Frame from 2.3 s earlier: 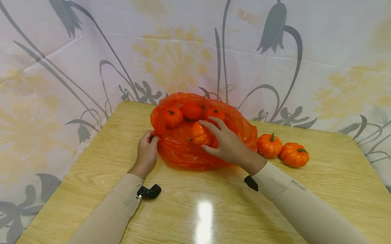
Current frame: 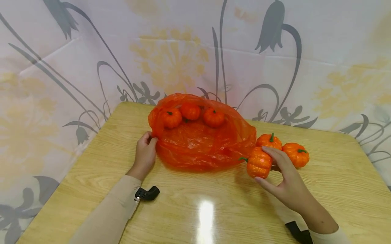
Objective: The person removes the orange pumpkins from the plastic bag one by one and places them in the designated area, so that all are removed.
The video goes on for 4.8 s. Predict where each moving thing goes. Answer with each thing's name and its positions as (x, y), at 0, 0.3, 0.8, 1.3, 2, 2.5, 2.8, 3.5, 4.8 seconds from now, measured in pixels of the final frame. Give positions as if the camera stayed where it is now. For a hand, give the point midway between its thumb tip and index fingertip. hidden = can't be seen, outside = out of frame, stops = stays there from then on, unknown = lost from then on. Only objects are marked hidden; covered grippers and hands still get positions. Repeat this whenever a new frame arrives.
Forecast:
small orange pumpkin: (259, 163) (263, 162) (271, 159) (277, 161) (277, 165) (280, 162) (280, 161) (280, 159) (282, 159)
small orange pumpkin: (295, 155) (295, 155) (295, 155) (295, 155) (295, 155) (301, 153) (303, 153) stops
right hand: (260, 164) (264, 161) (275, 159) (275, 158) (278, 162) (282, 161) (283, 160) (284, 160) (283, 157)

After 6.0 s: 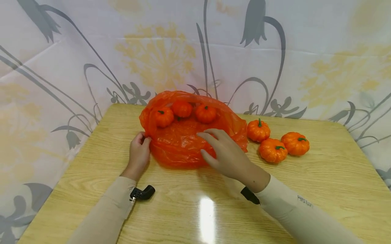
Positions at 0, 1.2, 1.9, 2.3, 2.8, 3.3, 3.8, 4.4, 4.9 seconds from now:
small orange pumpkin: (206, 114) (206, 114) (198, 116) (197, 119) (195, 124) (190, 129) (190, 134) (192, 144) (201, 152)
right hand: (201, 143) (203, 117) (199, 120) (198, 122) (194, 123) (190, 131) (191, 137) (196, 148) (204, 157)

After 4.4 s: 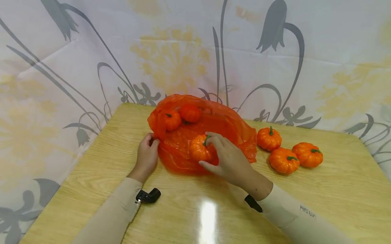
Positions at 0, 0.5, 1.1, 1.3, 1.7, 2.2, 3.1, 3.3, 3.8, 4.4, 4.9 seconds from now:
small orange pumpkin: (284, 161) (284, 161) (284, 161) (284, 161) (284, 161) (284, 161) (284, 161) (284, 161) (290, 155) (293, 150) (295, 149)
small orange pumpkin: (201, 148) (210, 158) (224, 166) (232, 168) (239, 170) (249, 167) (265, 165) (267, 166) (267, 164) (271, 160) (272, 159)
small orange pumpkin: (307, 155) (307, 155) (307, 155) (307, 155) (307, 155) (307, 155) (307, 155) (307, 155) (312, 154) (319, 152) (322, 152)
right hand: (205, 154) (213, 163) (229, 172) (235, 174) (242, 175) (250, 165) (264, 168) (266, 168) (267, 165) (271, 160) (271, 159)

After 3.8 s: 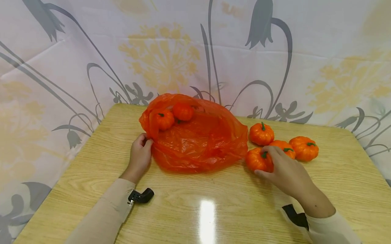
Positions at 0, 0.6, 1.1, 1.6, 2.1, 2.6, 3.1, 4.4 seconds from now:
small orange pumpkin: (304, 148) (310, 146) stops
right hand: (259, 161) (264, 156) (264, 155) (265, 154) (263, 151) (263, 143) (257, 149) (177, 130)

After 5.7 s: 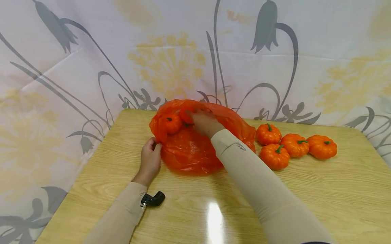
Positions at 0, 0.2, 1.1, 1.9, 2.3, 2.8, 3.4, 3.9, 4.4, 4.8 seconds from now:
small orange pumpkin: (189, 116) (188, 116) (190, 117) (186, 126) (185, 135) (195, 142) (213, 156) (228, 171) (244, 177) (255, 180)
right hand: (190, 120) (190, 119) (189, 116) (185, 128) (183, 137) (195, 144) (215, 158) (233, 172) (246, 175) (255, 177)

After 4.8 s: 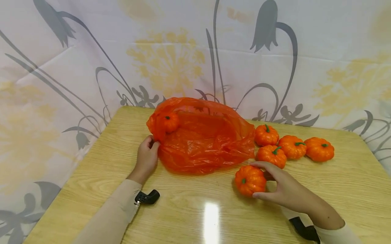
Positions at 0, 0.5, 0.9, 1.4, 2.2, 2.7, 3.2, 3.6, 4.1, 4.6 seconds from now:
right hand: (251, 177) (255, 177) (257, 176) (258, 173) (262, 163) (248, 173) (217, 183) (196, 177) (177, 148) (182, 130)

